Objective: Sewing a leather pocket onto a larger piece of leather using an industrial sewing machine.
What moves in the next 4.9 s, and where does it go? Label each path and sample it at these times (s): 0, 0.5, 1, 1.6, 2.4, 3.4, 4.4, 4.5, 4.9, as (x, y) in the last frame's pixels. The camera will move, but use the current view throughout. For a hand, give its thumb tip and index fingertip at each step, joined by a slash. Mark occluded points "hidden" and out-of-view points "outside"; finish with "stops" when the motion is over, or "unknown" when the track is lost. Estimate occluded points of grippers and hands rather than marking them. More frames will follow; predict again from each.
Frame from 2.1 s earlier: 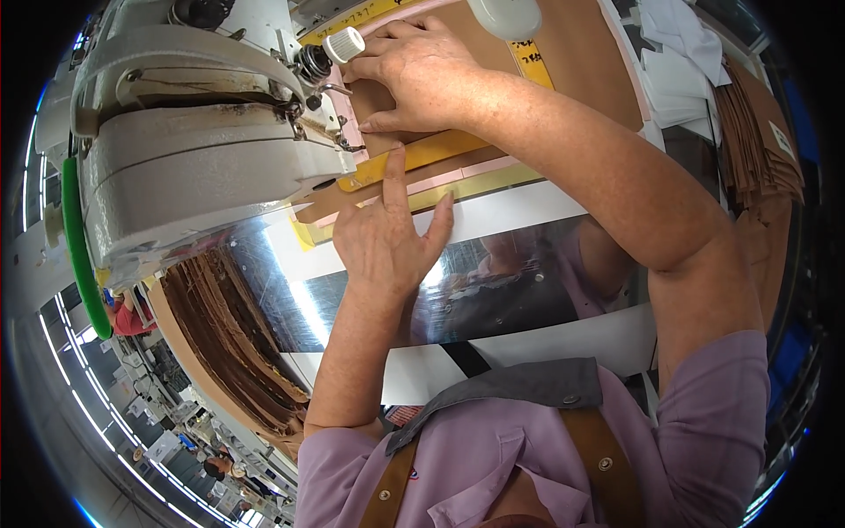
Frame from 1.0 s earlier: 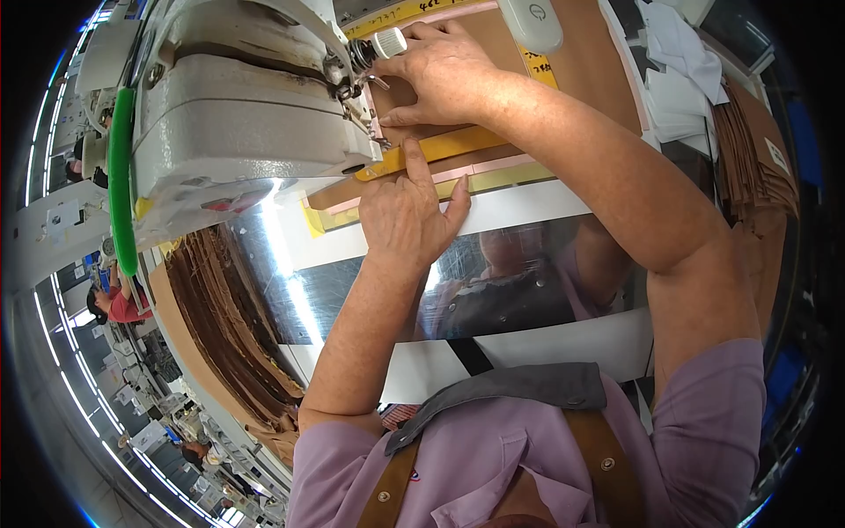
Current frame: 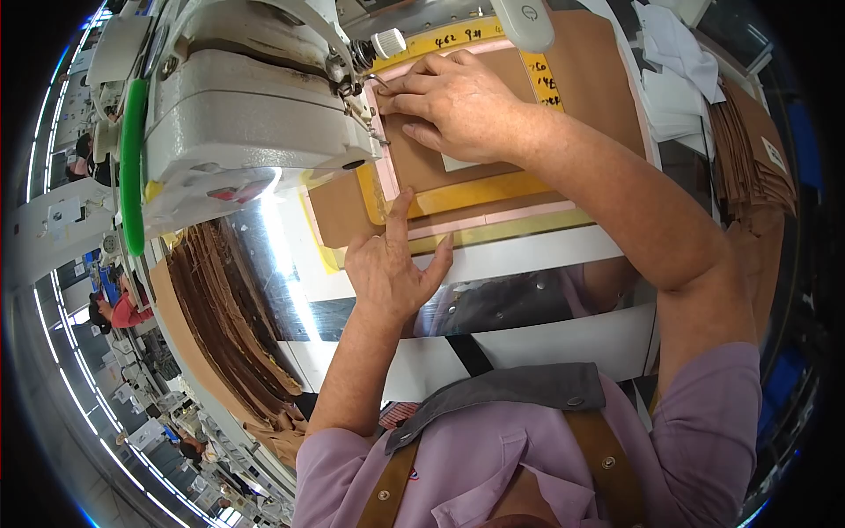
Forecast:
brown leather panel with labelled pocket: (469, 143) (470, 169) (470, 189) (468, 178) (448, 179) (399, 190) (388, 199) (381, 198) (368, 206)
yellow sewing template frame: (459, 121) (466, 153) (470, 174) (464, 175) (444, 176) (395, 186) (361, 194) (353, 194) (350, 210)
left hand: (438, 240)/(405, 190) (447, 277)/(416, 224) (452, 300)/(422, 250) (441, 213)/(422, 161) (417, 215)/(400, 168) (356, 219)/(332, 173) (387, 206)/(381, 156) (387, 206)/(382, 156) (402, 206)/(396, 157)
right hand: (410, 126)/(393, 101) (421, 163)/(405, 134) (430, 198)/(406, 160) (499, 186)/(500, 130) (481, 197)/(480, 135) (432, 205)/(438, 150) (412, 238)/(404, 196) (417, 240)/(408, 200) (438, 267)/(437, 251)

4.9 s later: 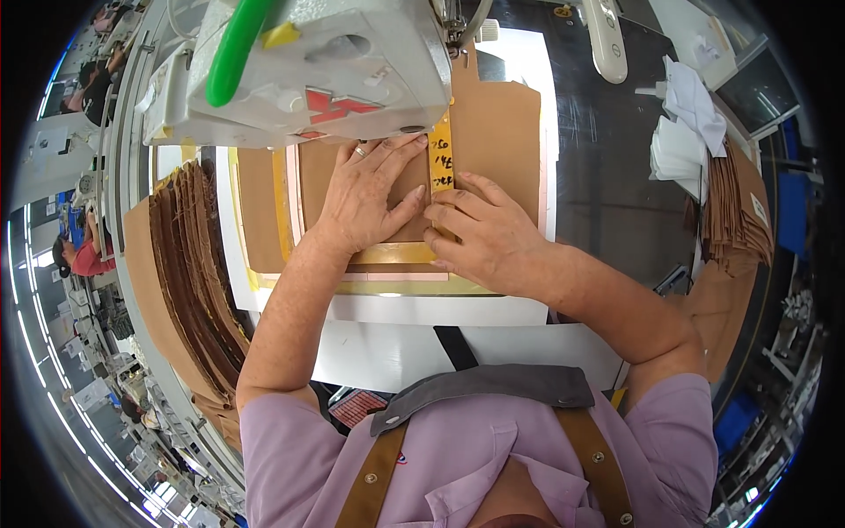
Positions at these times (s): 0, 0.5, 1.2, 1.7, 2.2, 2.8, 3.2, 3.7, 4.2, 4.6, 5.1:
brown leather panel with labelled pocket: (383, 182) (384, 184) (384, 184) (387, 183) (384, 185) (388, 183) (384, 173) (384, 150) (388, 134) (397, 114) (395, 102)
yellow sewing template frame: (363, 182) (366, 183) (371, 183) (373, 182) (371, 181) (370, 179) (367, 167) (364, 144) (364, 118) (365, 102) (366, 91)
left hand: (414, 189)/(420, 140) (416, 191)/(418, 140) (422, 192)/(426, 145) (425, 193)/(424, 146) (424, 192)/(424, 144) (422, 191)/(426, 150) (419, 184)/(424, 140) (416, 205)/(425, 162) (414, 192)/(418, 151) (407, 169)/(404, 132) (369, 212)/(357, 178)
right hand: (441, 255)/(443, 239) (449, 258)/(440, 232) (483, 104)/(506, 77) (489, 99)/(509, 98) (450, 241)/(445, 228) (445, 254)/(441, 241) (442, 240)/(439, 227) (438, 218)/(431, 193) (446, 181)/(438, 150) (445, 152)/(440, 124) (447, 146)/(442, 116)

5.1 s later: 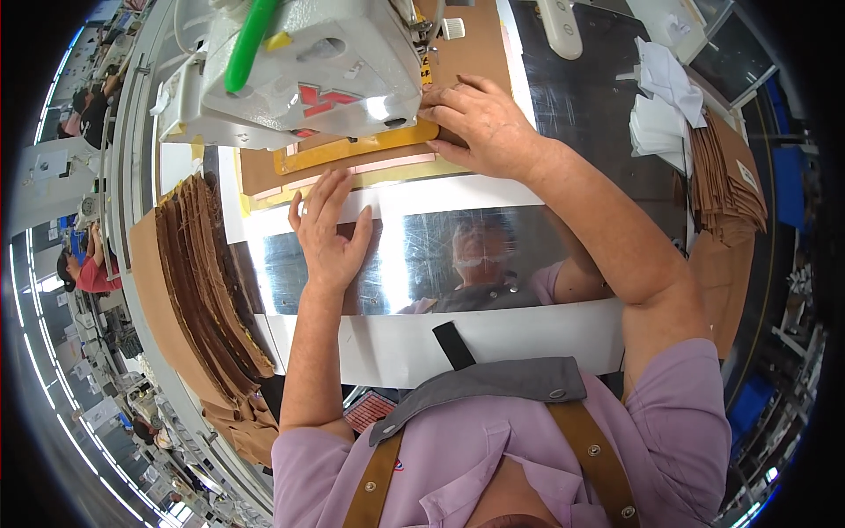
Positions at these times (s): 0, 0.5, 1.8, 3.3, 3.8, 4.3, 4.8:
brown leather panel with labelled pocket: (383, 106) (366, 101) (448, 79) (538, 227) (538, 227) (530, 220) (537, 230)
yellow sewing template frame: (357, 99) (456, 92) stops
left hand: (366, 211)/(353, 180) (318, 243)/(306, 223) (328, 156)/(326, 152) (427, 281)/(389, 245) (430, 287)/(390, 249) unknown
right hand: (434, 143)/(428, 116) (469, 125)/(472, 87) (554, 92)/(555, 77) (641, 203)/(657, 181) stops

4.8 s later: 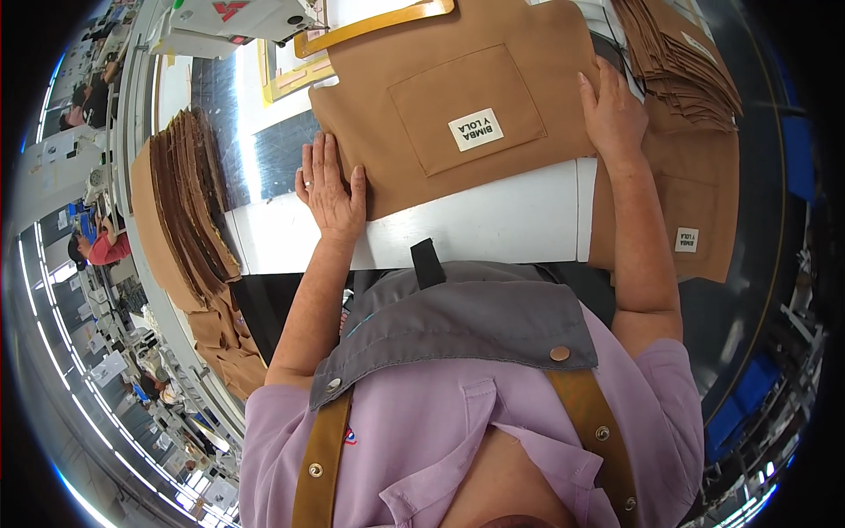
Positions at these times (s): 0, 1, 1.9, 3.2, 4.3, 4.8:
brown leather panel with labelled pocket: (459, 103) (459, 101) (462, 100) (408, 115) stops
left hand: (361, 167)/(327, 136) (363, 167)/(331, 135) (368, 162)/(328, 134) (316, 196)/(305, 185) (308, 187)/(322, 187) (296, 182)/(325, 188)

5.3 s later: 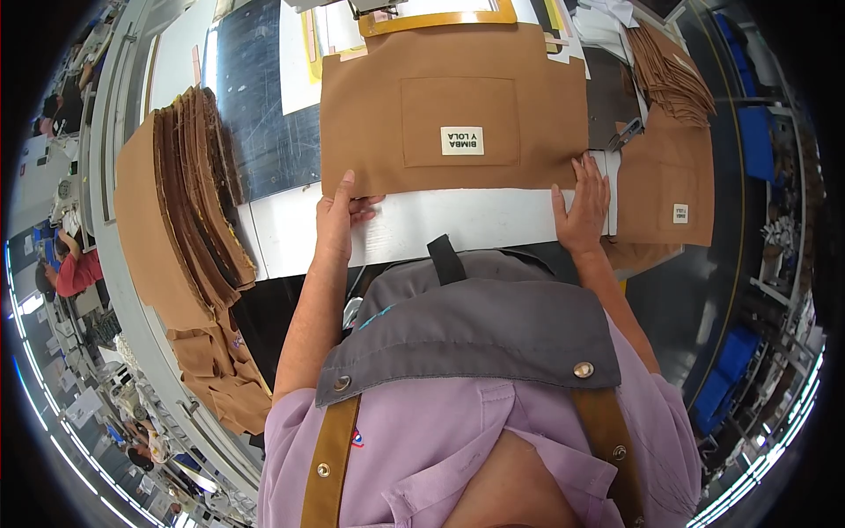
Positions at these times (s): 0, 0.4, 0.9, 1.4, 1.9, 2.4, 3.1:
brown leather panel with labelled pocket: (457, 114) (457, 112) (458, 112) (455, 108) (414, 114) (215, 51) (184, 43)
left hand: (347, 170)/(365, 180) (351, 171)/(368, 178) (357, 170)/(370, 176) (358, 141)/(365, 144) (326, 112)/(331, 114) (142, 38)/(147, 36) (190, 59)/(184, 55)

